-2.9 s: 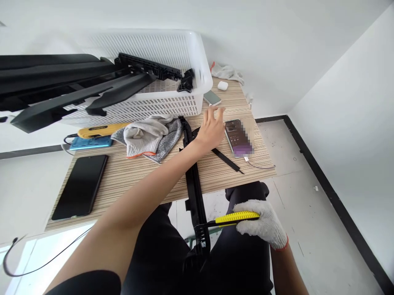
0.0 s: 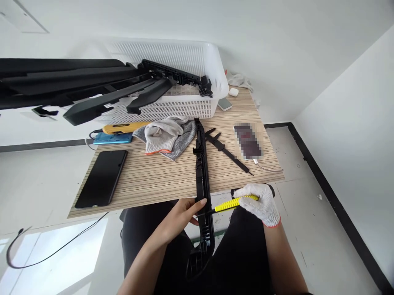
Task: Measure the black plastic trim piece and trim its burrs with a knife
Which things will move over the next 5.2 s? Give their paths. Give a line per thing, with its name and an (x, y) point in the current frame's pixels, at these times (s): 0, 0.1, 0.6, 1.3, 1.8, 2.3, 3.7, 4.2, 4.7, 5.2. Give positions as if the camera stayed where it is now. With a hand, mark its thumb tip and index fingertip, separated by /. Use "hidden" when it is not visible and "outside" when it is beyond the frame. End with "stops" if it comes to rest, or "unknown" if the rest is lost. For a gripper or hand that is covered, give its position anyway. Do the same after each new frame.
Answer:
yellow and black utility knife: (230, 205) (231, 214) (237, 201) (228, 182) (226, 178) (225, 182) (225, 176) (225, 173) (224, 173) (225, 177)
left hand: (206, 198)/(201, 215) (210, 195)/(203, 213) (197, 190)/(197, 216) (198, 164)/(181, 173) (198, 168)/(181, 176) (201, 172)/(181, 177) (201, 158)/(196, 141) (211, 151)/(208, 136) (231, 129)/(232, 112) (197, 163)/(189, 138)
right hand: (237, 199)/(233, 199) (240, 197)/(237, 203) (254, 184)/(247, 189) (246, 162)/(241, 170) (243, 160)/(240, 167) (241, 164)/(239, 171) (235, 165)/(236, 171) (236, 157)/(237, 163) (237, 158)/(236, 166) (234, 164)/(236, 166)

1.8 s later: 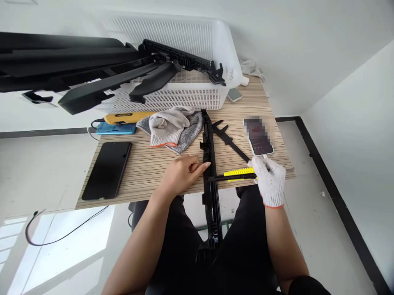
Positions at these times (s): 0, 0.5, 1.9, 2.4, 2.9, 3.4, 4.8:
left hand: (206, 163)/(188, 171) (208, 168)/(188, 172) (210, 153)/(204, 135) (219, 146)/(216, 130) (241, 123)/(243, 104) (205, 159)/(197, 132) (236, 119)/(242, 104)
right hand: (254, 157)/(250, 165) (252, 162)/(249, 169) (245, 162)/(245, 168) (247, 154)/(246, 160) (248, 155)/(245, 163) (244, 162)/(245, 163) (234, 180)/(236, 170)

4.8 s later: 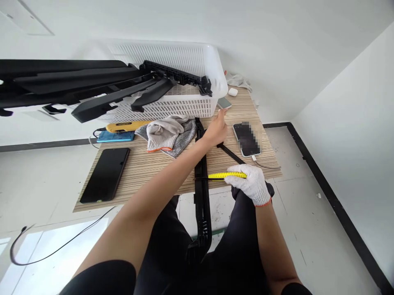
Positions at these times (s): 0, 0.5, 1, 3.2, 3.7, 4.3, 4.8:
yellow and black utility knife: (222, 176) (225, 180) (228, 173) stops
left hand: (226, 125)/(231, 112) (191, 157)/(192, 155) (196, 162)/(196, 163) unknown
right hand: (225, 179)/(227, 170) (225, 185)/(229, 171) (229, 181)/(232, 168) (231, 174)/(235, 164) (230, 174)/(234, 165) stops

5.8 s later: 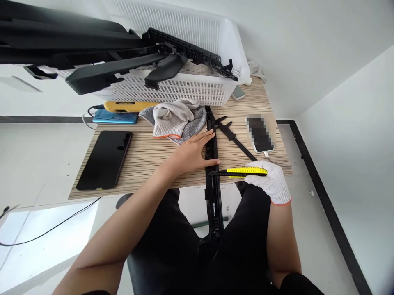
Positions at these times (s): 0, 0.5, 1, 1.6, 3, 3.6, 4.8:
yellow and black utility knife: (240, 172) (239, 167) (241, 167) (238, 166) (242, 143) (229, 133) (223, 136)
left hand: (220, 161)/(216, 133) (216, 147)/(216, 133) (215, 146)/(215, 133) (254, 135)/(252, 113) (215, 145)/(211, 123) (213, 145)/(206, 125) (212, 153)/(208, 143)
right hand: (242, 177)/(244, 165) (243, 172)/(246, 162) (243, 171)/(246, 161) (243, 170)/(244, 161) (242, 147)/(247, 143) (229, 137)/(234, 137) (224, 143)/(227, 134)

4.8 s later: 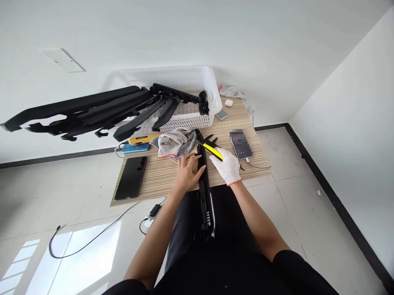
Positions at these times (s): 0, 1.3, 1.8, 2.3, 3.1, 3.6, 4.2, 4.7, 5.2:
long black plastic trim piece: (204, 182) (202, 174) (202, 172) (198, 174) (199, 178) (198, 180) stops
yellow and black utility knife: (211, 150) (211, 150) (211, 150) (211, 149) (217, 158) (218, 157) (219, 158) (224, 166) (222, 167)
left hand: (203, 164)/(200, 157) (194, 160)/(193, 153) (193, 158)/(196, 154) (191, 158)/(195, 154) (193, 158)/(196, 154) (194, 159)/(196, 152) (200, 174)/(203, 165) (198, 173)/(193, 159) (210, 154)/(208, 142)
right hand: (211, 155)/(214, 148) (211, 155)/(214, 149) (211, 156)/(214, 149) (211, 155)/(214, 150) (219, 160)/(222, 156) (220, 162)/(223, 157) (221, 162)/(224, 157) (225, 169)/(227, 163) (223, 170)/(225, 163)

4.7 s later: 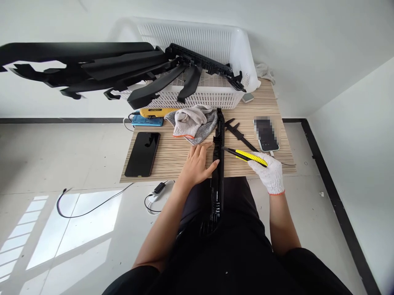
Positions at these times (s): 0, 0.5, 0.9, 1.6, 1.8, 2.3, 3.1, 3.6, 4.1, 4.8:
left hand: (218, 160)/(212, 144) (236, 142)/(235, 127) (251, 117)/(254, 105) (218, 165)/(217, 159) (218, 165)/(217, 161) (218, 166)/(216, 163) (219, 166)/(209, 145) (220, 166)/(209, 145) unknown

